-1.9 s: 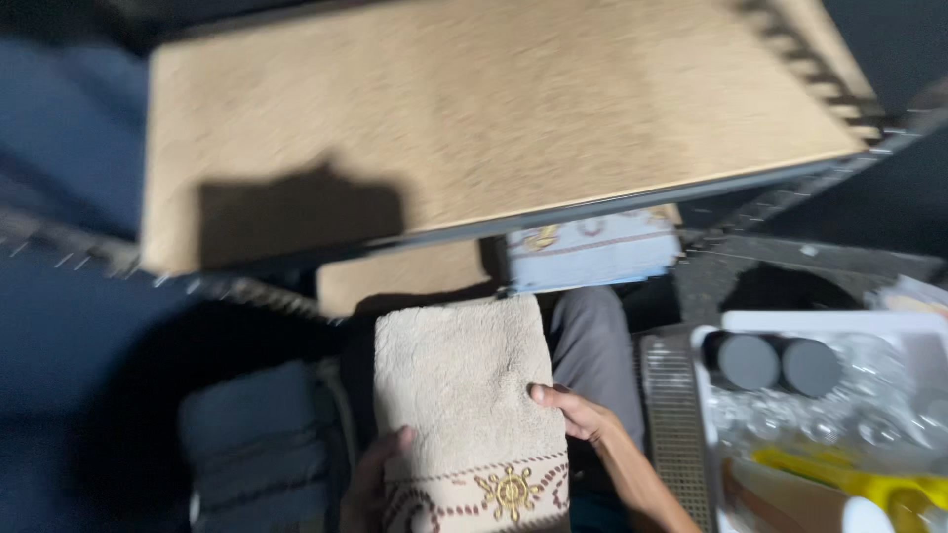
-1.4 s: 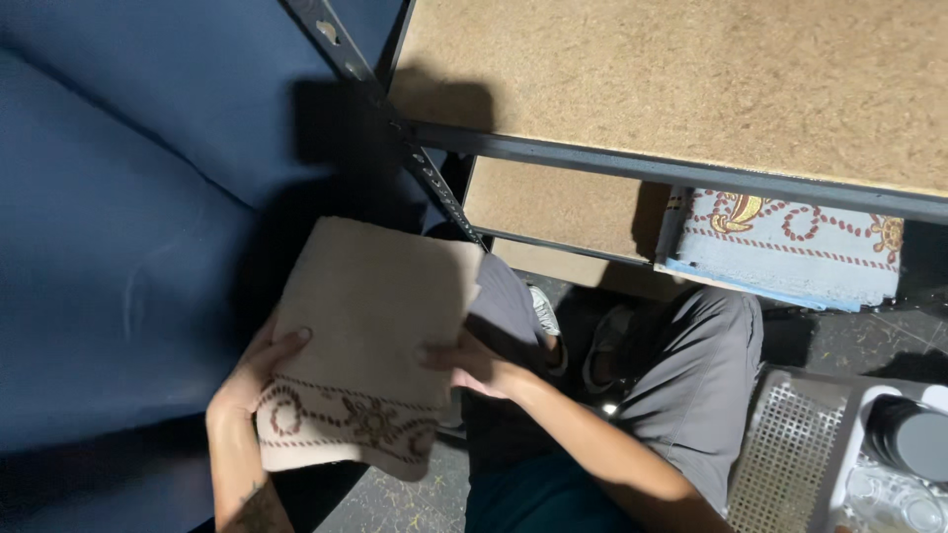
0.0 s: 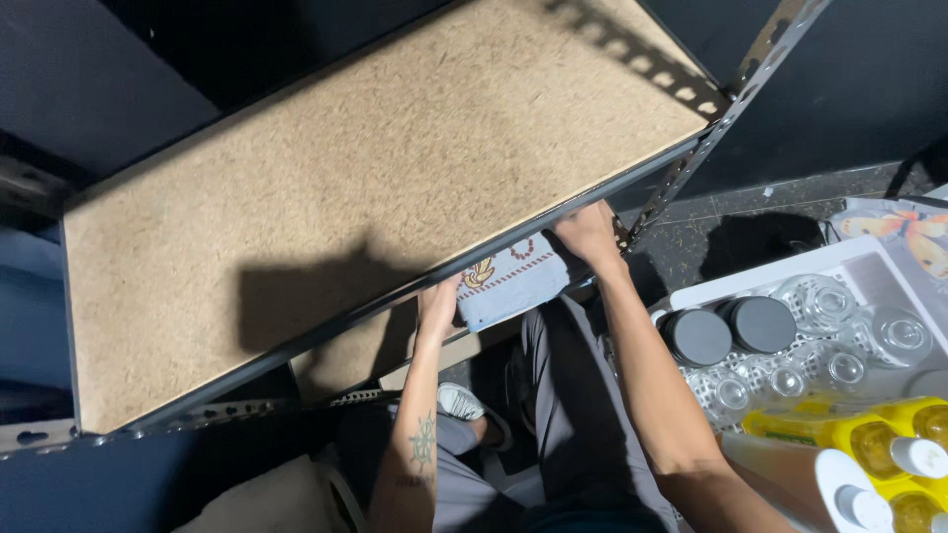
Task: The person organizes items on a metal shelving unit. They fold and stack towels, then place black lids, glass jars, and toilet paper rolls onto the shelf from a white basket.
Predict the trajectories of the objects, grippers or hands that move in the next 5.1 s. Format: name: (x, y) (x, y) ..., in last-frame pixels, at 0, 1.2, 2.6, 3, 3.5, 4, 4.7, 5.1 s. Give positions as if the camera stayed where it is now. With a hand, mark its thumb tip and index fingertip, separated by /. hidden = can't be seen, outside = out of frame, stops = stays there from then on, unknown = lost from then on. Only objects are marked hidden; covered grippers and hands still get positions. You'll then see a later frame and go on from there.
pale gray towel with brown embroidery: (508, 277) (499, 381) outside (252, 532) stops
blue towel with gold diamond pattern: (549, 272) (549, 272) (549, 272) (549, 272) (518, 281) (521, 311) (496, 397) outside
left hand: (466, 265)/(450, 258) (450, 377)/(453, 354) outside (342, 514)/(310, 497) (475, 294)/(455, 281) (494, 341)/(462, 316) (452, 441)/(450, 411) outside
right hand: (547, 225)/(557, 207) (538, 418)/(519, 402) outside (415, 510)/(391, 498) (547, 243)/(574, 214) (553, 302)/(578, 262) (538, 400)/(520, 366) outside/(420, 513)

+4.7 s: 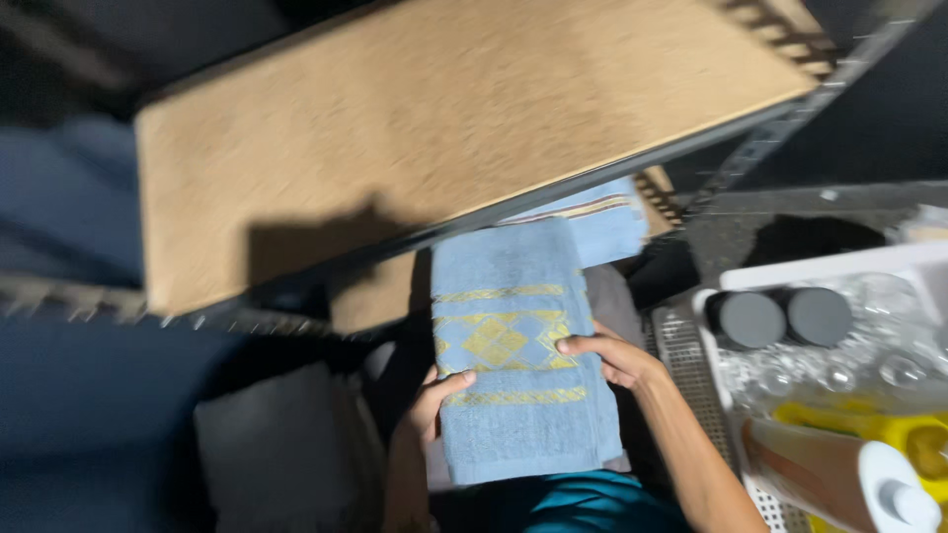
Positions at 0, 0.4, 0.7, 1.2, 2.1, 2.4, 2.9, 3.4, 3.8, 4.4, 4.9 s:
blue towel with gold diamond pattern: (518, 349) (376, 458) (266, 524) (271, 494) (276, 399) (276, 399) (276, 399) (276, 399) hidden hidden hidden
blue towel with checkered stripe: (600, 219) (600, 219) (600, 219) (600, 219) (539, 262) (545, 274) (542, 334) (447, 422) (261, 511) (261, 498) (244, 437)
left hand: (470, 384)/(470, 358) (336, 519)/(311, 488) outside outside/(199, 524) (521, 232)/(501, 225) (527, 265)/(497, 261) (499, 381)/(503, 367) (355, 498)/(358, 462) outside outside/(222, 532) (312, 454)/(289, 434)
right hand: (559, 359)/(543, 326) (448, 473)/(430, 446) outside/(314, 497) outside/(325, 481) (606, 208)/(604, 194) (595, 238)/(618, 211) (612, 319)/(604, 309) (518, 431)/(487, 413) outside/(295, 466) outside (439, 437)/(417, 429)

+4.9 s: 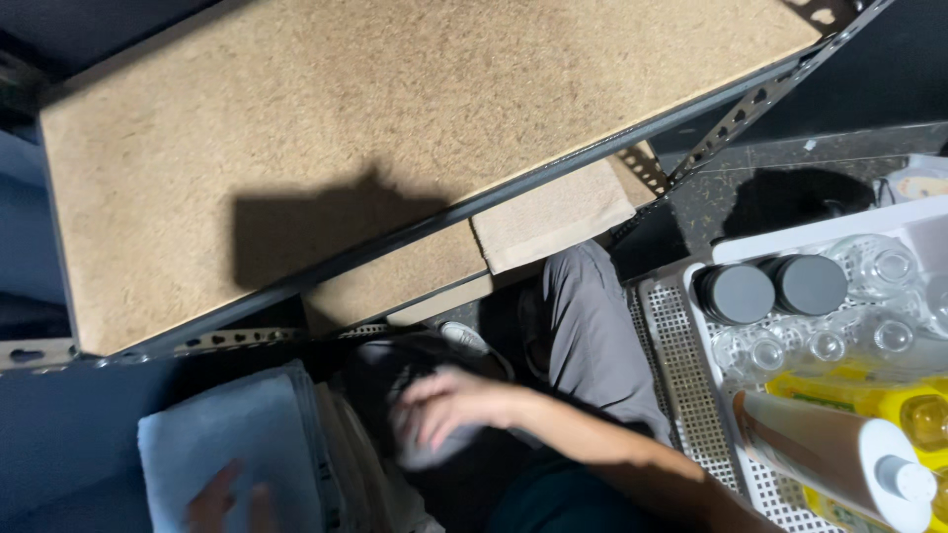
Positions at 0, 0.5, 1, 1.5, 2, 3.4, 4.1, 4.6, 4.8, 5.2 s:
beige towel with gold diamond pattern: (552, 216) (529, 231) (531, 255) (501, 348) outside (157, 506) stops
left hand: (293, 461)/(267, 442) (489, 236)/(480, 228) (506, 250)/(475, 244) (472, 409)/(470, 378) outside (399, 411)/(404, 392) (443, 382)/(445, 371) (435, 388)/(445, 376) (442, 385)/(454, 379) (628, 378)/(648, 363)
right hand: (424, 431)/(400, 424) (565, 158)/(576, 150) (547, 224)/(568, 190) (542, 320)/(528, 319) (417, 501)/(364, 459) (527, 340)/(511, 326) (552, 316)/(543, 312) (548, 323)/(539, 318) (556, 340)/(546, 332) (669, 379)/(666, 358)

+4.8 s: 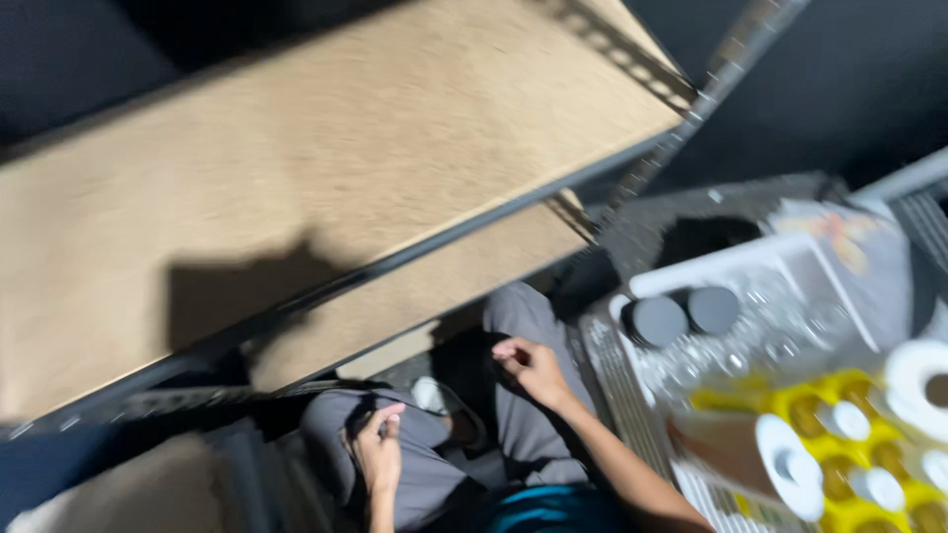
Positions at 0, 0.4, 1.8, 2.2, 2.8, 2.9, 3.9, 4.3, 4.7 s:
round black lid: (656, 321) (656, 321) (236, 391) (2, 376) (8, 374) outside hidden hidden outside
round black lid: hidden hidden (628, 354) (628, 354) (628, 354) (628, 354) (652, 326) (643, 324) (484, 355)
left hand: (396, 424)/(409, 417) (568, 390)/(584, 374) (266, 421)/(206, 389) (103, 395)/(1, 389) (131, 396)/(32, 381) (119, 413)/outside (610, 346)/(615, 317) (623, 345)/(619, 310) (483, 375)/(457, 332)
right hand: (504, 366)/(494, 359) (600, 383)/(595, 364) (254, 444)/(252, 379) (75, 410)/(15, 362) (61, 418)/(27, 369) (70, 416)/(16, 386) (620, 351)/(632, 319) (627, 351)/(638, 320) (481, 386)/(497, 355)

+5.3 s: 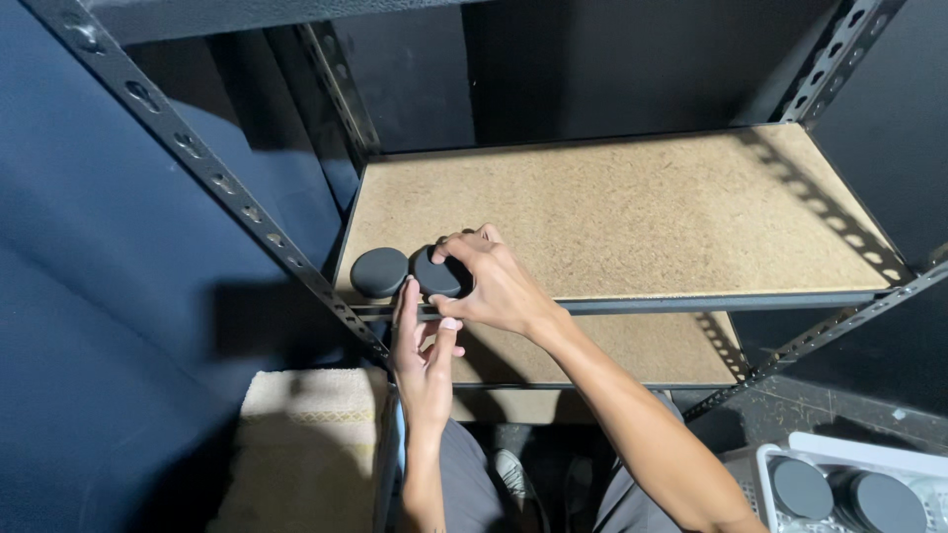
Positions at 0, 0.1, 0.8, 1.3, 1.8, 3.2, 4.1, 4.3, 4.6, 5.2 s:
round black lid: (889, 505) (889, 505) (889, 505) (889, 505) (898, 505) (496, 292) (382, 257) (385, 254) (377, 268) (377, 268)
left hand: (448, 333)/(413, 294) (450, 330)/(414, 290) (469, 363)/(453, 326) (734, 467)/(758, 469) (815, 501)/(853, 484) (508, 313)/(489, 264) (383, 269)/(378, 261) (394, 270)/(375, 248) (556, 367)/(560, 308) (755, 506)/(769, 479)
right hand: (442, 312)/(442, 269) (440, 310)/(443, 267) (488, 347)/(488, 335) (758, 507)/(815, 492) (830, 505)/(900, 482) (485, 342)/(501, 305) (379, 295)/(390, 264) (390, 292)/(390, 258) (568, 366)/(564, 367) (795, 523)/(803, 483)

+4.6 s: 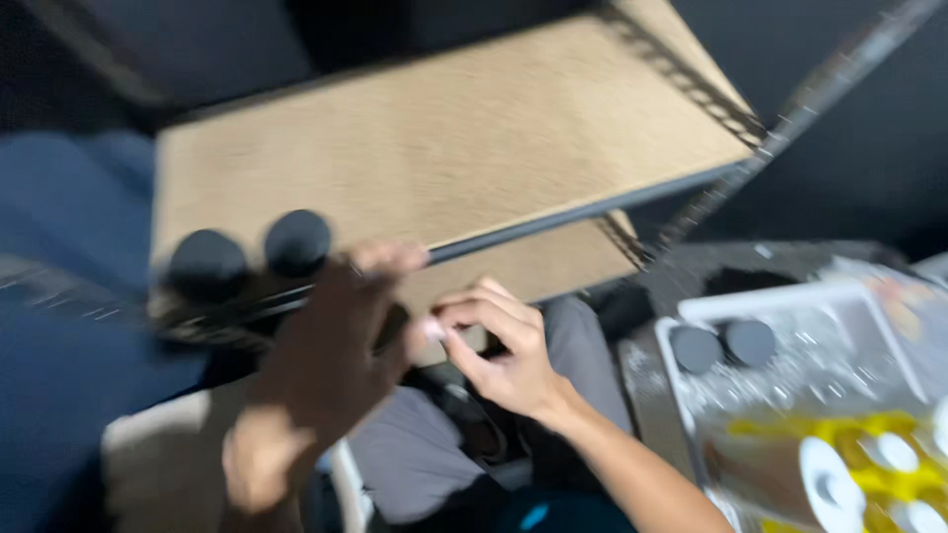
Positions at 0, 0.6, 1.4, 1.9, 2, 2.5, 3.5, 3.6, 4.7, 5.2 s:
round black lid: (695, 348) (684, 339) (647, 322) (334, 288) (294, 273) (260, 253) stops
round black lid: (749, 342) (749, 342) (749, 342) (749, 342) (749, 342) (749, 342) (749, 342) (749, 342) (629, 323) (230, 303)
left hand: (430, 335)/(418, 267) (651, 371)/(658, 343) (629, 339)/(625, 306) (337, 348)/(302, 303) (317, 338)/(270, 292) (303, 312)/(257, 273) (587, 371)/(601, 350) (628, 384)/(646, 355) (607, 340)/(611, 337) (292, 302)/(216, 244)
right hand: (440, 333)/(438, 334) (682, 374)/(683, 339) (626, 365)/(645, 324) (357, 337)/(337, 286) (324, 325)/(293, 273) (298, 300)/(263, 249) (639, 346)/(644, 329) (675, 352)/(689, 324) (600, 352)/(617, 318) (272, 341)/(226, 299)

